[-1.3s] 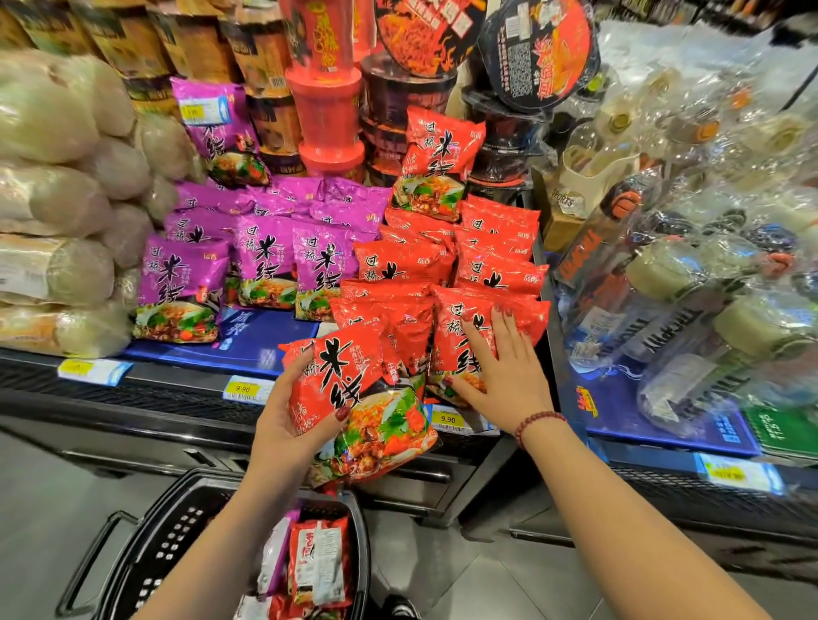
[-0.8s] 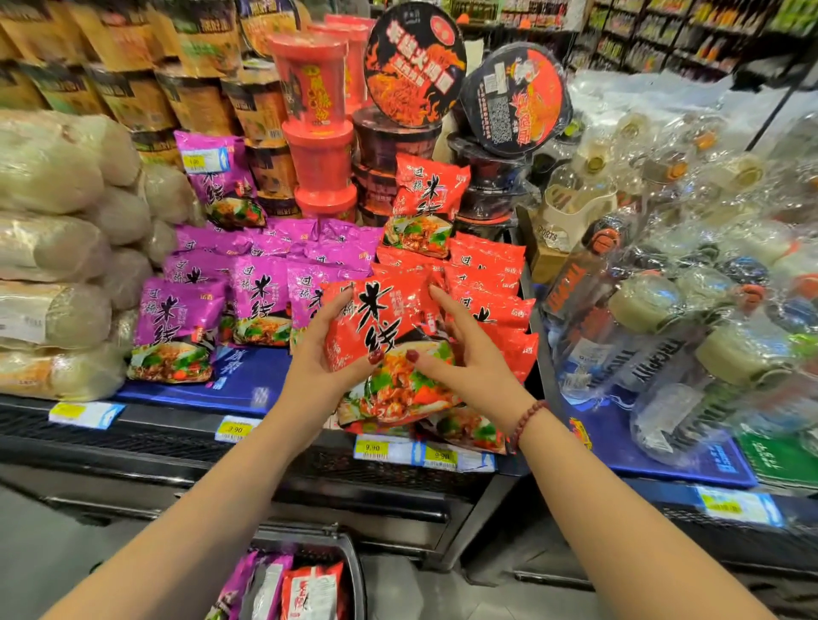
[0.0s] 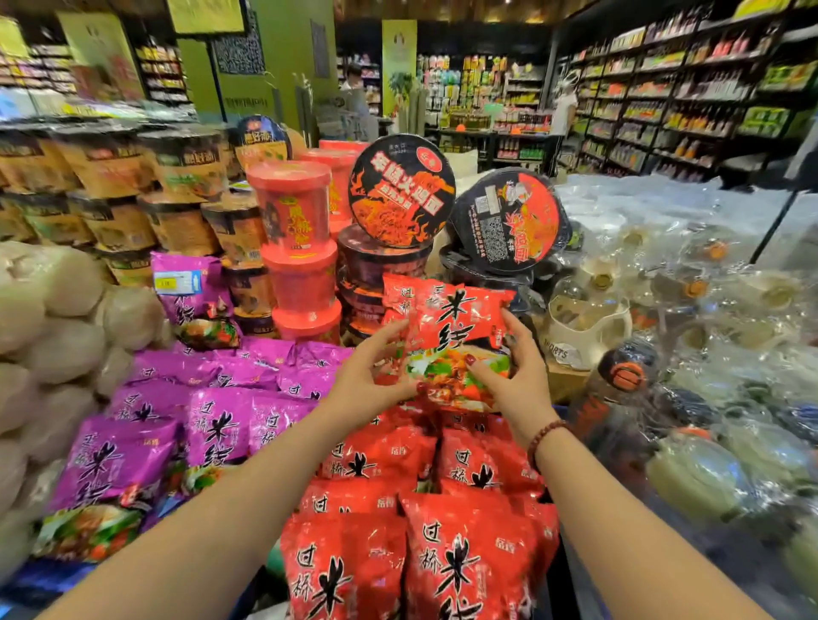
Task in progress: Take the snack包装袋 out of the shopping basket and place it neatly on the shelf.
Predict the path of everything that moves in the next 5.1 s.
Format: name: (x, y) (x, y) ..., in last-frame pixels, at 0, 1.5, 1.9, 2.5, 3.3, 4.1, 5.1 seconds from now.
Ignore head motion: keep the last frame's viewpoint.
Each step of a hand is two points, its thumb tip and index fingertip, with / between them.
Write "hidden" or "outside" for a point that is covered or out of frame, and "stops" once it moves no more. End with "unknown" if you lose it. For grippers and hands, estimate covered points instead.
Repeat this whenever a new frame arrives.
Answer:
red rice noodle packet: (454, 343) (499, 326) stops
left hand: (421, 388)/(411, 324) (271, 478)/(284, 448) outside outside outside outside outside
right hand: (469, 363)/(497, 312) (398, 414)/(414, 373) outside outside outside outside outside

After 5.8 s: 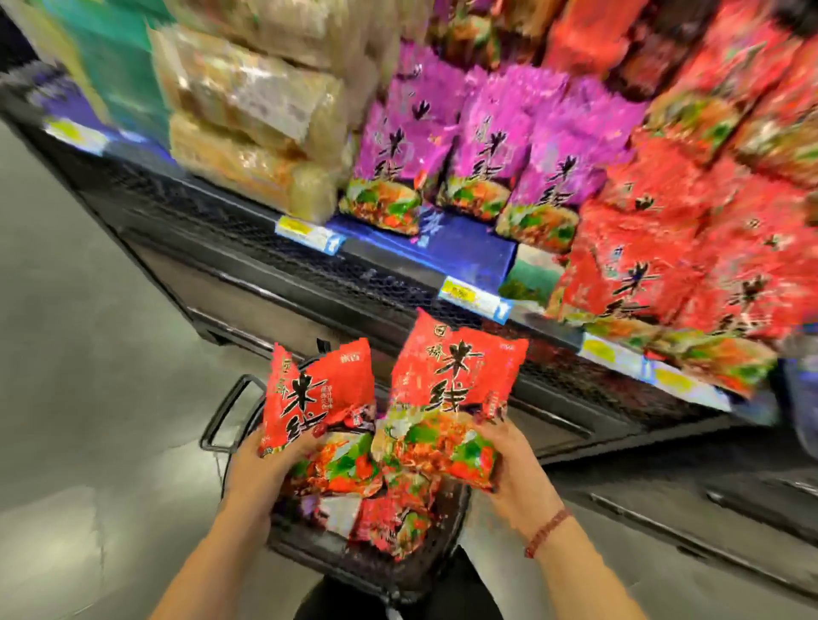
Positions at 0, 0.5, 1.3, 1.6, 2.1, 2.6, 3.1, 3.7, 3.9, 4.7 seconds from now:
red rice noodle packet: (322, 415) (444, 350) (693, 119) (708, 106) (752, 77) (736, 96) (718, 98) (724, 91) stops
red rice noodle packet: (447, 399) (610, 353) outside outside outside outside outside outside stops
left hand: (333, 445)/(316, 426) (448, 381)/(391, 291) (694, 122)/(642, 49) (708, 113)/(665, 43) (725, 90)/(741, 19) (720, 106)/(740, 43) (716, 148)/(753, 76) (663, 151)/(640, 132) (540, 212)/(529, 190) (269, 488)/(253, 471)
right hand: (457, 426)/(452, 408) (645, 396)/(673, 340) outside outside (762, 167)/outside (748, 169)/(817, 102) (748, 168)/(817, 100) (756, 162)/(751, 137) (637, 224)/(631, 201) (348, 426)/(351, 405)

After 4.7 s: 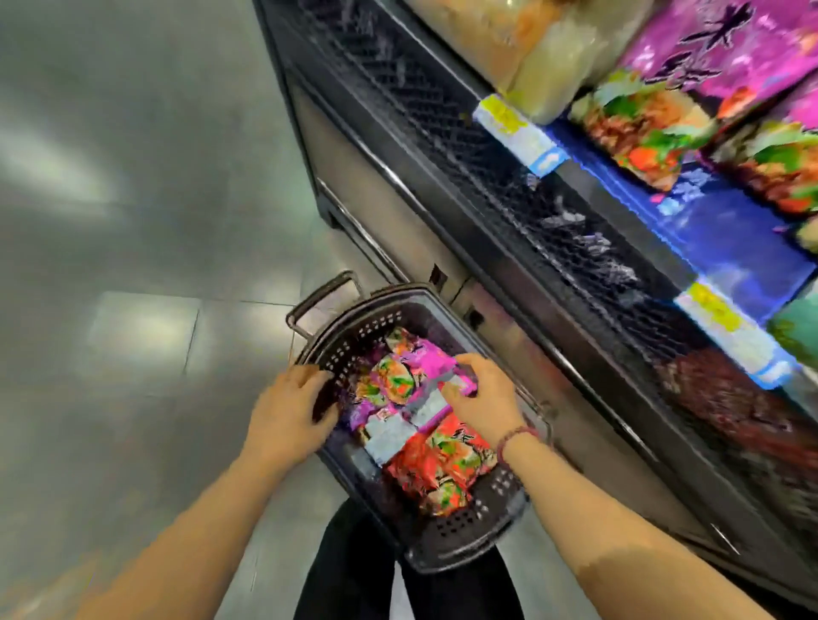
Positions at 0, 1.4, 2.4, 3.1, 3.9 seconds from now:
purple rice noodle packet: (409, 368) (389, 404) (364, 413) (368, 406) (543, 296)
purple rice noodle packet: (437, 401) (437, 401) (432, 381) (444, 391) outside
left hand: (336, 411)/(326, 384) (369, 412)/(354, 384) (363, 404)/(343, 394) (375, 394)/(341, 359) (684, 283)/(574, 193)
right hand: (440, 389)/(451, 367) (400, 430)/(403, 382) (417, 388)/(432, 398) (455, 383)/(452, 393) outside

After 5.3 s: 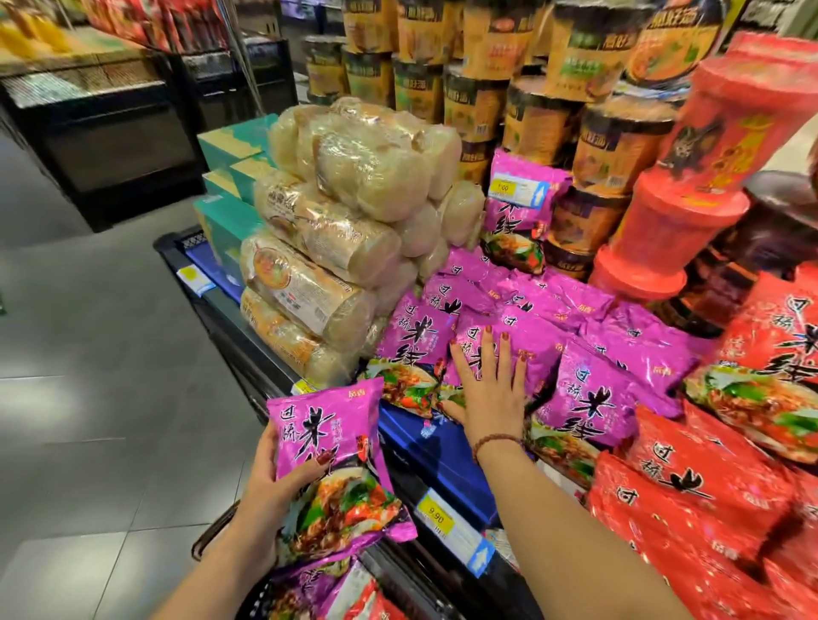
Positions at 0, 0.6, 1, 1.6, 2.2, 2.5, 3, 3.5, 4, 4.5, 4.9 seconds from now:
purple rice noodle packet: (335, 470) (432, 452) (551, 424) (561, 424) (570, 420) (556, 420) (555, 419) (553, 426) (553, 426) hidden hidden
left hand: (326, 462)/(290, 403) (442, 451)/(403, 377) (552, 436)/(521, 355) (537, 478)/(560, 381) (523, 447)/(533, 367) (398, 426)/(412, 359) (406, 398)/(423, 333) (386, 414)/(402, 367) (207, 591)/(223, 543) outside outside
right hand: (443, 411)/(462, 344) (453, 445)/(485, 365) (549, 458)/(607, 372) (569, 469)/(615, 380) (556, 449)/(596, 368) (541, 446)/(556, 363) (553, 446)/(554, 366) (511, 471)/(527, 415) (292, 576)/(309, 528) outside/(281, 592) outside/(282, 602)

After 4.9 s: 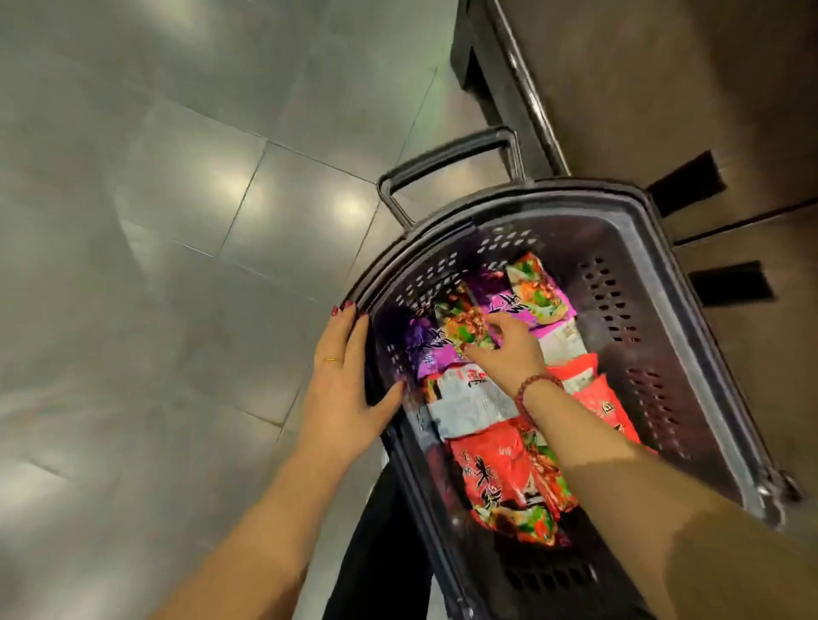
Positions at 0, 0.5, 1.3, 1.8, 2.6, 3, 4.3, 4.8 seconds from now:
purple rice noodle packet: (447, 332) (444, 331) (486, 334) (415, 315) (385, 341) (384, 340) hidden hidden
purple rice noodle packet: (527, 297) (527, 297) (527, 297) (527, 297) (501, 309) (507, 308) hidden hidden
left hand: (406, 378)/(361, 315) (403, 376)/(360, 316) (513, 364)/(450, 286) (410, 327)/(380, 272) (386, 361)/(354, 302) (391, 362)/(354, 307) unknown
right hand: (462, 348)/(481, 321) (435, 339)/(473, 312) (488, 366)/(516, 351) (471, 399)/(481, 374) (503, 316)/(510, 285) (522, 320)/(515, 288) unknown

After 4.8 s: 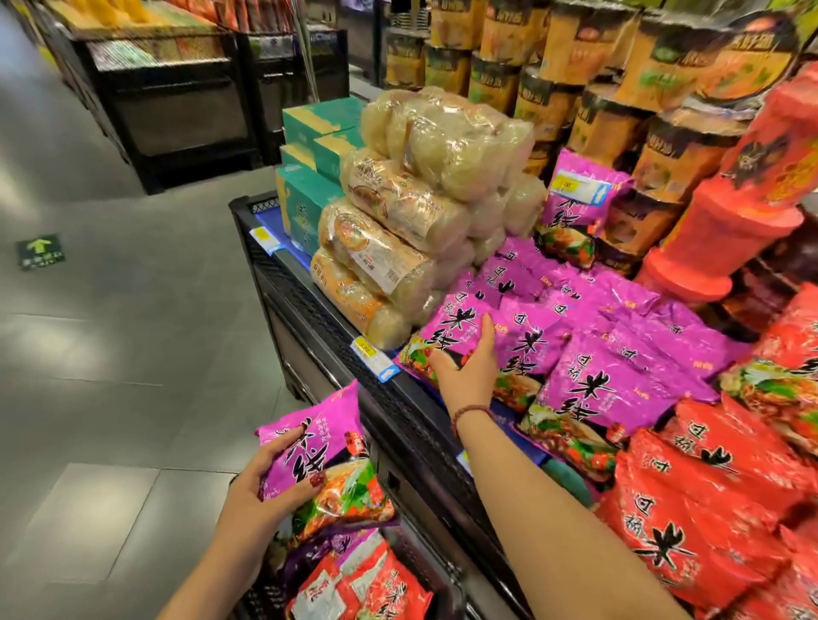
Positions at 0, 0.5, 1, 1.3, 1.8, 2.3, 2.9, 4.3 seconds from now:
purple rice noodle packet: (323, 467) (329, 448) (354, 429) (399, 419) (518, 364) (514, 368) (514, 373) hidden
left hand: (327, 486)/(310, 431) (335, 462)/(314, 413) (366, 440)/(339, 394) (402, 428)/(385, 378) (459, 373)/(458, 318) (449, 381)/(490, 322) (442, 381)/(480, 326) (250, 600)/(230, 563)
right hand: (431, 349)/(484, 313) (422, 358)/(441, 307) (422, 348)/(424, 312) (405, 398)/(422, 339) (517, 393)/(563, 350) (478, 404)/(512, 346) (482, 392)/(509, 341) (323, 599)/(340, 572)

